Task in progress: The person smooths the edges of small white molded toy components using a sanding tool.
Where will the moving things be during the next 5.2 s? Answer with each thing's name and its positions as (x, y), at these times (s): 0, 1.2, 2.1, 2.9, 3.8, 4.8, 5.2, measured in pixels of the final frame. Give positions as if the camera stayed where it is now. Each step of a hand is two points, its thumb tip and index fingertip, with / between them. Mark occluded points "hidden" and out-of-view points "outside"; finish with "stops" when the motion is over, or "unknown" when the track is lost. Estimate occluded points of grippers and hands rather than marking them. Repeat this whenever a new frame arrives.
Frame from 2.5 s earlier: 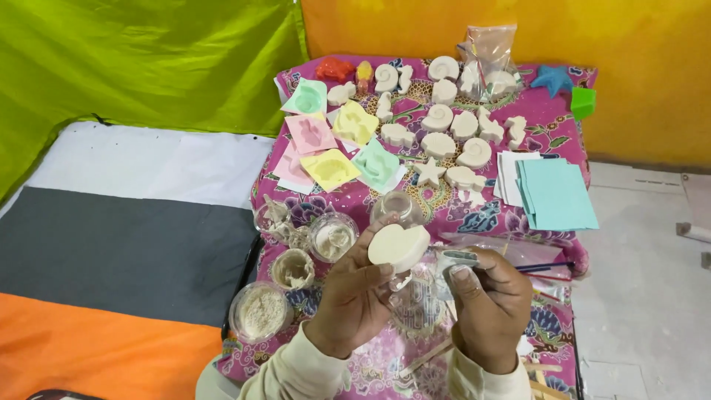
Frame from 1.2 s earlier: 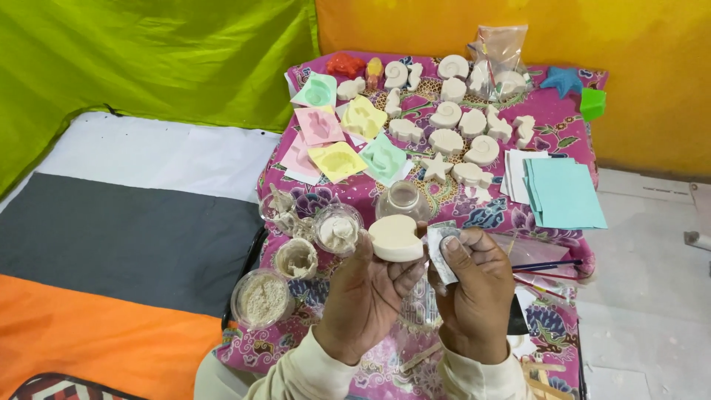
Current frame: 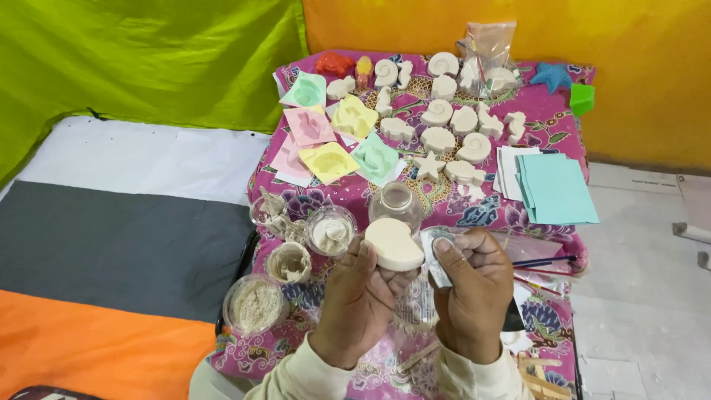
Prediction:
folded gray sandpaper piece: (437, 253) (431, 252) (432, 259) (407, 269) (442, 261) (439, 268) (441, 261)
left hand: (366, 247)/(391, 227) (381, 258)/(386, 228) (383, 261)/(378, 220) (382, 265)/(378, 235) (360, 246)/(396, 226) (369, 255)/(380, 209) (374, 264)/(370, 210)
right hand: (447, 247)/(457, 245) (438, 246)/(450, 253) (440, 255)/(454, 258) (416, 270)/(425, 272) (454, 251)/(459, 246) (447, 260)/(460, 259) (450, 254)/(463, 255)

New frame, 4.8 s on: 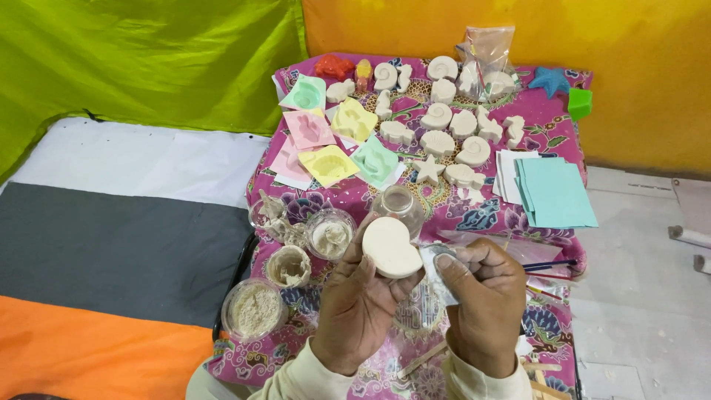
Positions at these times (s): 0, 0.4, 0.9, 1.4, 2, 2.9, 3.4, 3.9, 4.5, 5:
white plaster spiral shell: (390, 247) (390, 246) (387, 244) (387, 250) (380, 258) (373, 261) (379, 265) stops
folded gray sandpaper piece: (438, 270) (439, 264) (435, 261) (469, 249) (461, 256) (407, 283) (406, 286) (407, 287) (409, 288) (407, 297)
left hand: (368, 258)/(378, 212) (373, 267)/(368, 213) (373, 267)/(365, 212) (349, 248)/(392, 229) (338, 247)/(394, 237) (341, 230)/(383, 251) (355, 228)/(392, 252) stops
right hand: (446, 262)/(458, 261) (448, 257)/(461, 257) (444, 256)/(455, 255) (480, 251)/(482, 230) (451, 265)/(448, 247) (405, 273)/(409, 261) (406, 274)/(411, 266) (406, 276)/(415, 266) (407, 277)/(419, 267) (401, 288)/(409, 281)

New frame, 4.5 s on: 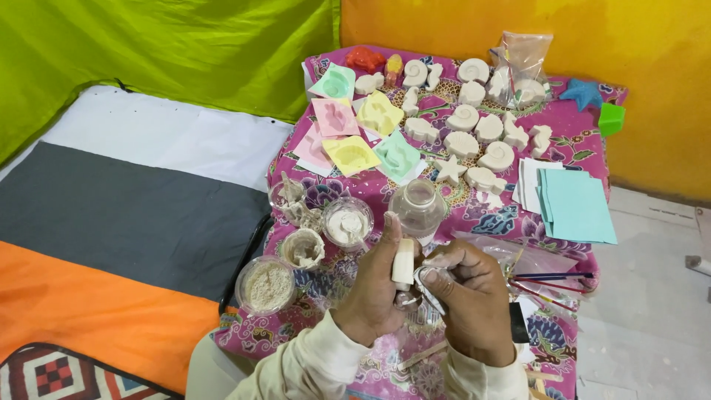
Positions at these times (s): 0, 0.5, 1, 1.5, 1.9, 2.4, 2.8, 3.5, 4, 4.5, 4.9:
white plaster spiral shell: (403, 263) (403, 265) (408, 264) (408, 263) (406, 265) (415, 262) stops
folded gray sandpaper piece: (429, 288) (428, 296) (435, 278) (433, 282) (454, 281) (463, 259) stops
left hand: (385, 221)/(418, 250) (385, 224)/(420, 253) (387, 216)/(426, 242) (391, 215)/(432, 237) (381, 214)/(419, 259) (399, 243)/(426, 244) (404, 245)/(431, 249) (400, 243)/(430, 258) (403, 244)/(428, 258) stops
right hand: (428, 277)/(441, 268) (422, 287)/(431, 280) (434, 260)/(441, 257) (432, 267)/(438, 263) (452, 270)/(464, 257) (465, 260)/(475, 248) (457, 264)/(473, 256) (445, 271)/(459, 264) (452, 268)/(469, 260) (441, 271)/(452, 265) (444, 268)/(455, 260)

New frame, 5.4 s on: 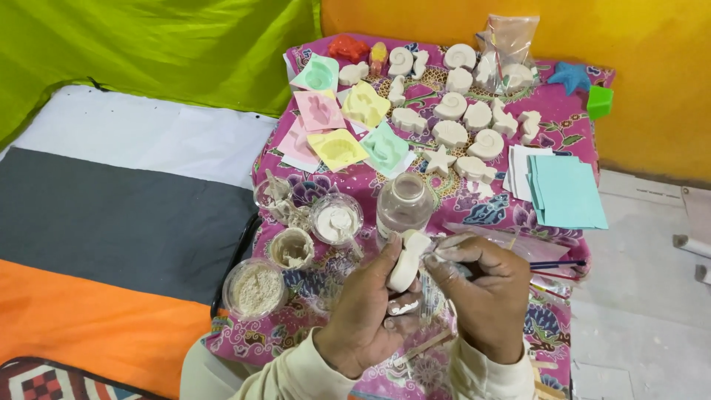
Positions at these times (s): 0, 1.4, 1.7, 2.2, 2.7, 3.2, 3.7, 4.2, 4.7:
white plaster spiral shell: (408, 260) (401, 262) (394, 269) (397, 266) (387, 284) (377, 276) (387, 272) (387, 275) (378, 271)
folded gray sandpaper piece: (448, 259) (482, 240) (464, 266) (468, 255) (483, 257) (429, 271) (399, 292) (401, 291) (412, 310)
left hand: (391, 238)/(417, 256) (394, 248)/(415, 262) (377, 239)/(419, 284) (376, 252)/(408, 243) (381, 321)/(399, 255) (379, 309)/(382, 249) (362, 277)/(369, 314) (358, 275)/(380, 298) (348, 263)/(396, 252)
right hand: (431, 269)/(439, 260) (479, 235)/(507, 214) (467, 266)/(481, 250) (469, 259)/(483, 240) (477, 265)/(494, 253) (436, 274)/(440, 254) (404, 291)/(409, 282) (407, 288)/(414, 285) (414, 314)/(406, 285)

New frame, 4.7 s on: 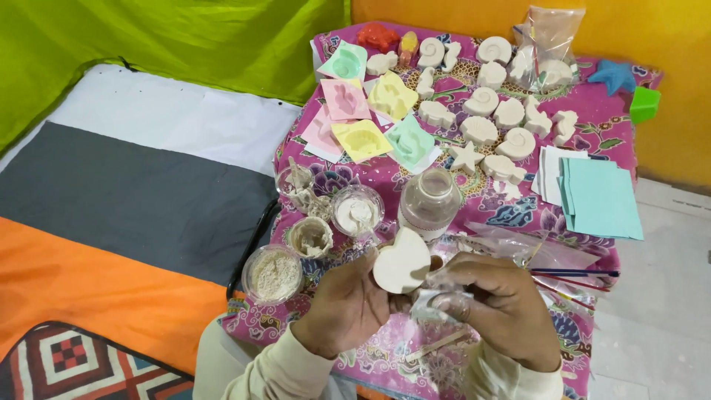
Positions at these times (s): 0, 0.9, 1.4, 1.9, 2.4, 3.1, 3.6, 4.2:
white plaster spiral shell: (401, 262) (400, 265) (400, 262) (402, 260) (397, 263) (398, 256) (419, 261) (428, 263)
folded gray sandpaper piece: (435, 304) (475, 260) (445, 300) (423, 313) (424, 293) (417, 296) (420, 307) (439, 296)
left hand: (371, 253)/(421, 244) (407, 299)/(396, 231) (405, 299)/(393, 235) (406, 300)/(397, 242) (403, 296)/(393, 243) (410, 301)/(394, 236) (405, 300)/(413, 236) (420, 308)/(425, 236)
right hand: (437, 309)/(430, 278) (471, 266)/(490, 249) (436, 299)/(444, 295) (419, 317)/(428, 327) (423, 302)/(424, 275) (428, 315)/(438, 308) (431, 310)/(438, 307) (452, 307)/(452, 287)

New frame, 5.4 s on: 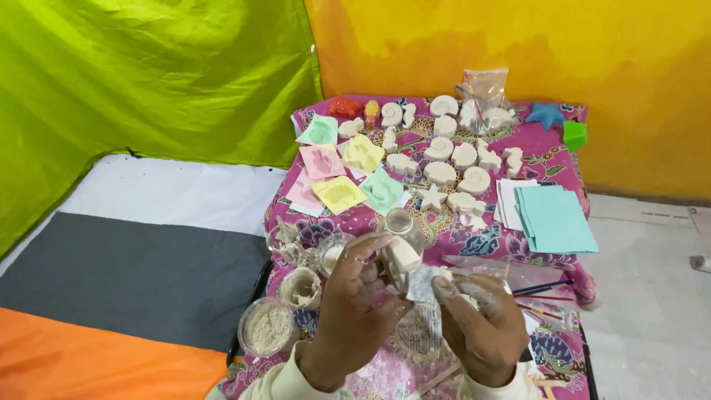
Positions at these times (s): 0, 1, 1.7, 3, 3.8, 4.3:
white plaster spiral shell: (400, 261) (367, 273) (392, 323) (382, 326) (393, 311) (413, 339)
folded gray sandpaper piece: (425, 283) (463, 266) (428, 329) (419, 314) (416, 343) (414, 361)
left hand: (416, 300)/(390, 239) (391, 299)/(359, 248) (401, 364)/(390, 293) (398, 368)/(374, 302) (393, 356)/(379, 284) (389, 366)/(388, 302)
right hand: (435, 288)/(444, 280) (472, 281)/(466, 255) (439, 340)/(431, 346) (426, 319)/(412, 322) (419, 328)/(424, 292) (416, 354)/(428, 309)

